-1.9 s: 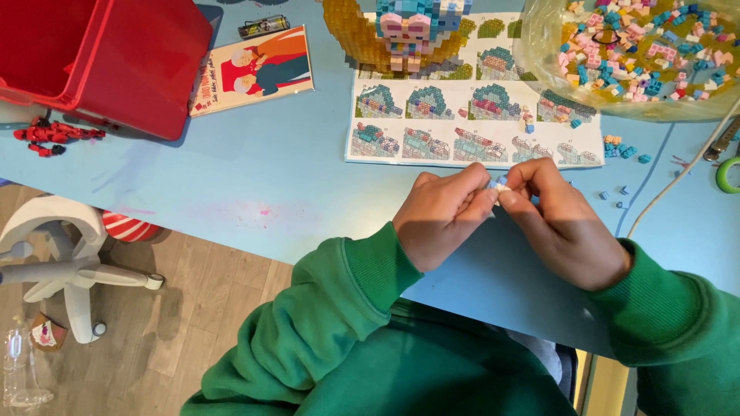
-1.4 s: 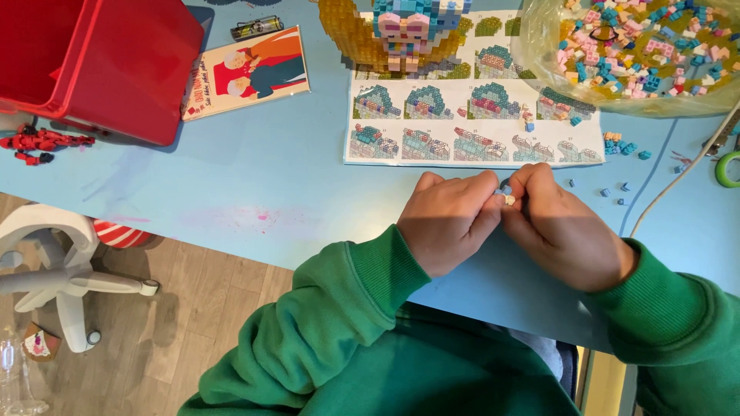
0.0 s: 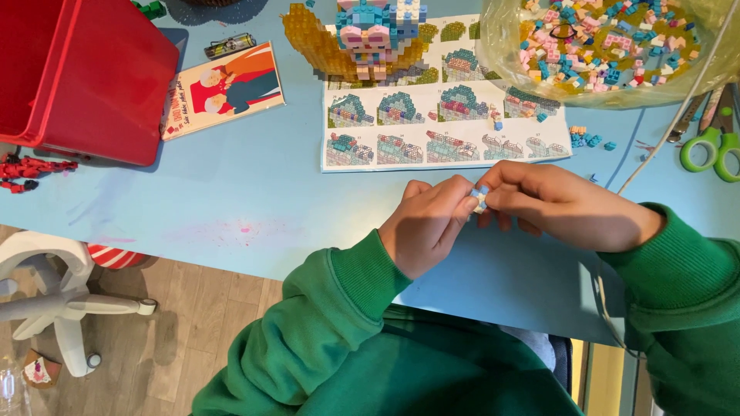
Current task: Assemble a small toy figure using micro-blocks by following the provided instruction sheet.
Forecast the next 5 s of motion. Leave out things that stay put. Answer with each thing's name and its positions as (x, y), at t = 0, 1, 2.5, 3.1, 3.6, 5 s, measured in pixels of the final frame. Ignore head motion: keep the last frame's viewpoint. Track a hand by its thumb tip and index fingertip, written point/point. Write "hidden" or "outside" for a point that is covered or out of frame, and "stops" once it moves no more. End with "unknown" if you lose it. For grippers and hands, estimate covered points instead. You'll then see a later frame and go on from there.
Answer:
blue and white micro-block cluster: (479, 199) (473, 206) (484, 211) (475, 159) (457, 141) (459, 152)
left hand: (471, 202)/(464, 218) (465, 204)/(456, 219) (478, 208)/(460, 220) (470, 167)/(456, 174) (454, 148)/(447, 159) (450, 155)/(456, 165)
right hand: (489, 194)/(479, 212) (485, 208)/(484, 236) (490, 216)/(506, 218) (484, 168)/(494, 164) (472, 165)/(480, 149) (487, 163)/(476, 153)

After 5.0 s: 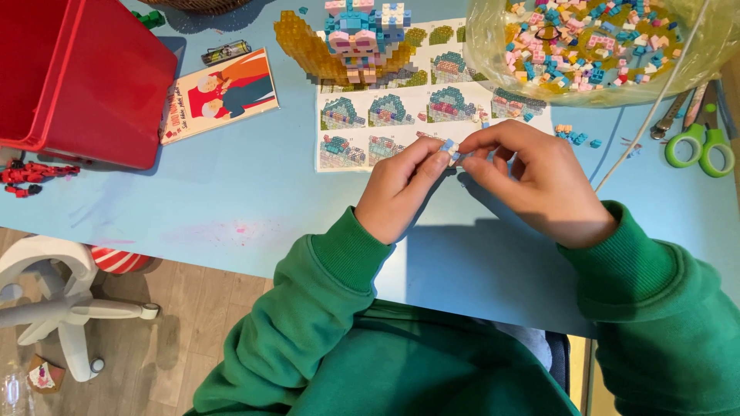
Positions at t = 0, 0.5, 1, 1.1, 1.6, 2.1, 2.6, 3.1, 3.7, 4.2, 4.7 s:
blue and white micro-block cluster: (450, 150) (451, 169) (453, 187) (454, 189) (461, 201) (458, 205) (454, 188) (463, 185) (468, 190) (470, 209) (486, 190)
tiny light blue micro-block: hidden hidden hidden hidden hidden (462, 204) (512, 185) hidden hidden hidden hidden
left hand: (441, 152)/(448, 163) (445, 176)/(449, 165) (445, 191)/(446, 182) (447, 195)/(448, 184) (454, 208)/(457, 198) (450, 209)/(452, 203) (449, 197)/(441, 198) (452, 191)/(455, 195) (451, 189)/(461, 202) (469, 215)/(468, 211) (482, 197)/(484, 192)
right hand: (477, 160)/(467, 151) (465, 175)/(463, 168) (464, 195)/(460, 195) (464, 196)/(461, 202) (475, 207)/(468, 202) (472, 211)/(465, 207) (524, 193)/(520, 180) (497, 206)/(481, 180) (489, 186)/(477, 196) (485, 218)/(475, 214) (508, 201)/(499, 194)

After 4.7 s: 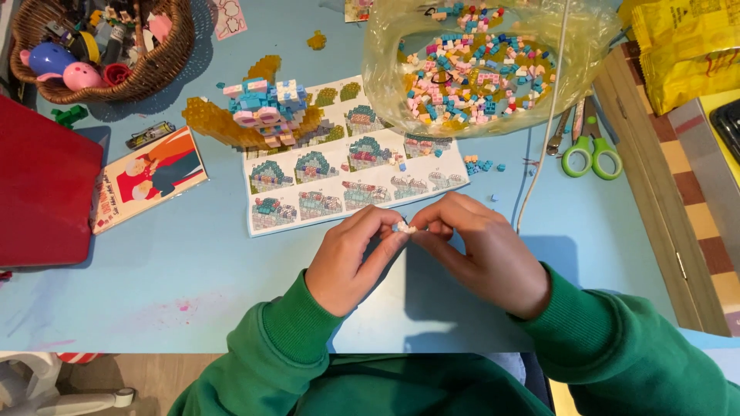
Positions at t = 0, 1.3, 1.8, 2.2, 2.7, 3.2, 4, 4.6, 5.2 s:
blue and white micro-block cluster: (404, 228) (404, 204) (406, 206) (404, 204) (405, 205) (409, 212) (404, 214) (406, 210) (398, 199)
left hand: (400, 235)/(402, 229) (404, 208)/(402, 204) (402, 211)/(401, 211) (401, 211)/(401, 209) (401, 212)/(396, 216) (407, 222)/(396, 225) (402, 221)/(402, 218) (403, 217)/(405, 216) (390, 199)/(401, 215)
right hand: (425, 233)/(416, 229) (411, 213)/(419, 216) (411, 216)/(419, 219) (414, 212)/(420, 219) (413, 217)/(423, 220) (412, 216)/(431, 223) (407, 226)/(429, 233) (413, 215)/(434, 237) (417, 189)/(402, 220)

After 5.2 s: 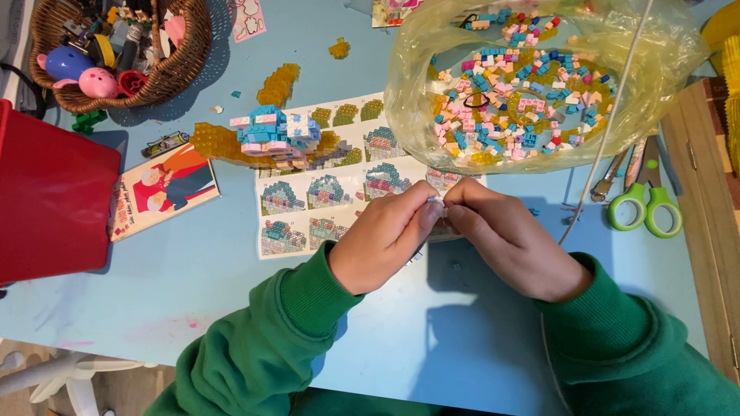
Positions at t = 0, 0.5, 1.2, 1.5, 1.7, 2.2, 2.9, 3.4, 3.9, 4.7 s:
blue and white micro-block cluster: (436, 203) (434, 197) (442, 190) (440, 188) (452, 193) (394, 200) hidden hidden hidden (392, 203)
tiny white micro-block: hidden hidden hidden hidden hidden hidden hidden (470, 156) (444, 187) (386, 260)
left hand: (427, 202)/(437, 219) (432, 203)/(438, 210) (442, 191)/(455, 198) (435, 190)/(450, 199) (442, 197)/(459, 203) (392, 204)/(393, 200) (435, 220)/(422, 171) (441, 212)/(435, 171) (431, 197)/(440, 193) (389, 269)/(386, 258)
right hand: (460, 195)/(440, 228) (449, 200)/(450, 213) (462, 187)/(444, 202) (462, 189)/(448, 199) (463, 202)/(460, 203) (457, 216)/(457, 213) (470, 177)/(470, 148) (475, 157)/(478, 150) (453, 194)/(452, 169) (491, 250)/(479, 220)

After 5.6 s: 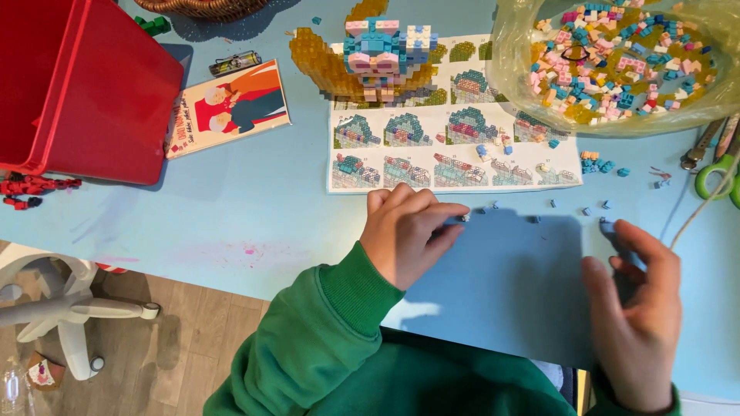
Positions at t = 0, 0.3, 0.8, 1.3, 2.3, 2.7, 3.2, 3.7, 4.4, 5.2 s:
tiny cream micro-block: (543, 169) (543, 169) (543, 169) (544, 172) (531, 204) (485, 217) (491, 226) (463, 229) (472, 232) (490, 233)
left hand: (461, 226)/(465, 212) (462, 226)/(466, 214) (460, 224)/(462, 211) (461, 224)/(463, 211) (474, 215)/(478, 207) (479, 221)/(476, 216) (459, 230)/(457, 215) (454, 229)/(454, 216) (468, 232)/(472, 225) (465, 236)/(467, 221)
right hand: (592, 263)/(623, 228) (695, 212)/(702, 207) (573, 192)/(563, 185) (558, 179)/(547, 167) (534, 211)/(528, 190) (489, 223)/(492, 211) (500, 230)/(503, 226) (483, 246)/(482, 230) (478, 242)/(474, 228) (493, 239)/(493, 231)

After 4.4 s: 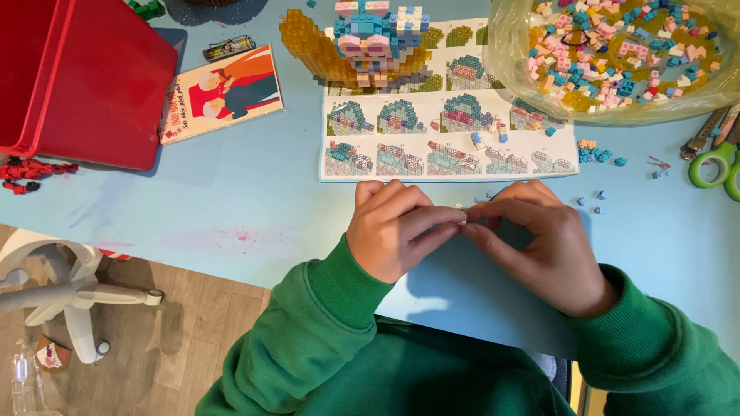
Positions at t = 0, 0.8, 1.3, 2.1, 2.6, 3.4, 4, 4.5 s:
tiny cream micro-block: (462, 222) (481, 223) (505, 205) (489, 214) (490, 214) (547, 148) stops
left hand: (459, 222)/(462, 215) (456, 226)/(458, 211) (410, 199)/(421, 179) (411, 206)/(425, 176) (412, 204)/(423, 183) stops
right hand: (469, 232)/(466, 218) (485, 229)/(485, 222) (509, 209)/(516, 205) (498, 227)/(501, 211) (495, 224)/(499, 209) (557, 154)/(566, 147) (553, 161)/(564, 142) (590, 135)/(576, 138)

